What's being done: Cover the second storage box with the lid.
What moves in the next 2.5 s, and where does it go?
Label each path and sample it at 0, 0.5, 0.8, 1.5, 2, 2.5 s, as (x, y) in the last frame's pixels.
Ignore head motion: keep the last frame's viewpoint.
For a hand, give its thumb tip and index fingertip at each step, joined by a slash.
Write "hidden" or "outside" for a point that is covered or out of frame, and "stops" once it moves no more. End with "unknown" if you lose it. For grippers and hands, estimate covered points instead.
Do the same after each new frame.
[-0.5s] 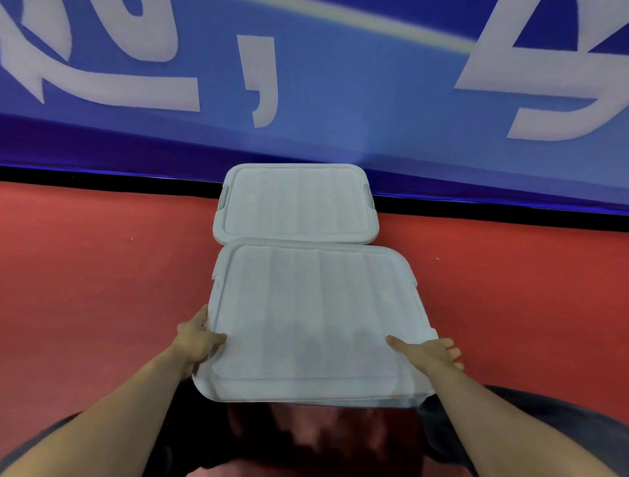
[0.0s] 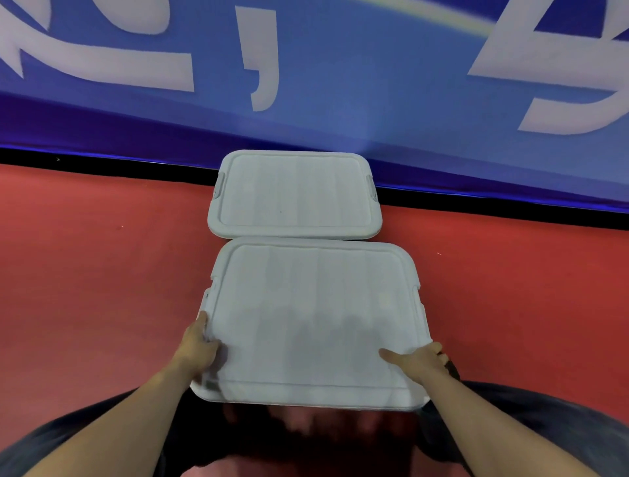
left hand: (214, 350)/(219, 329) (235, 349)/(204, 316) (235, 345)/(202, 316) (232, 316)/(207, 327) (216, 312)/(201, 299) (250, 321)/(203, 299)
right hand: (377, 350)/(434, 349) (380, 357)/(428, 354) (384, 346)/(437, 351) (389, 335)/(434, 326) (395, 324)/(431, 317) (406, 325)/(430, 312)

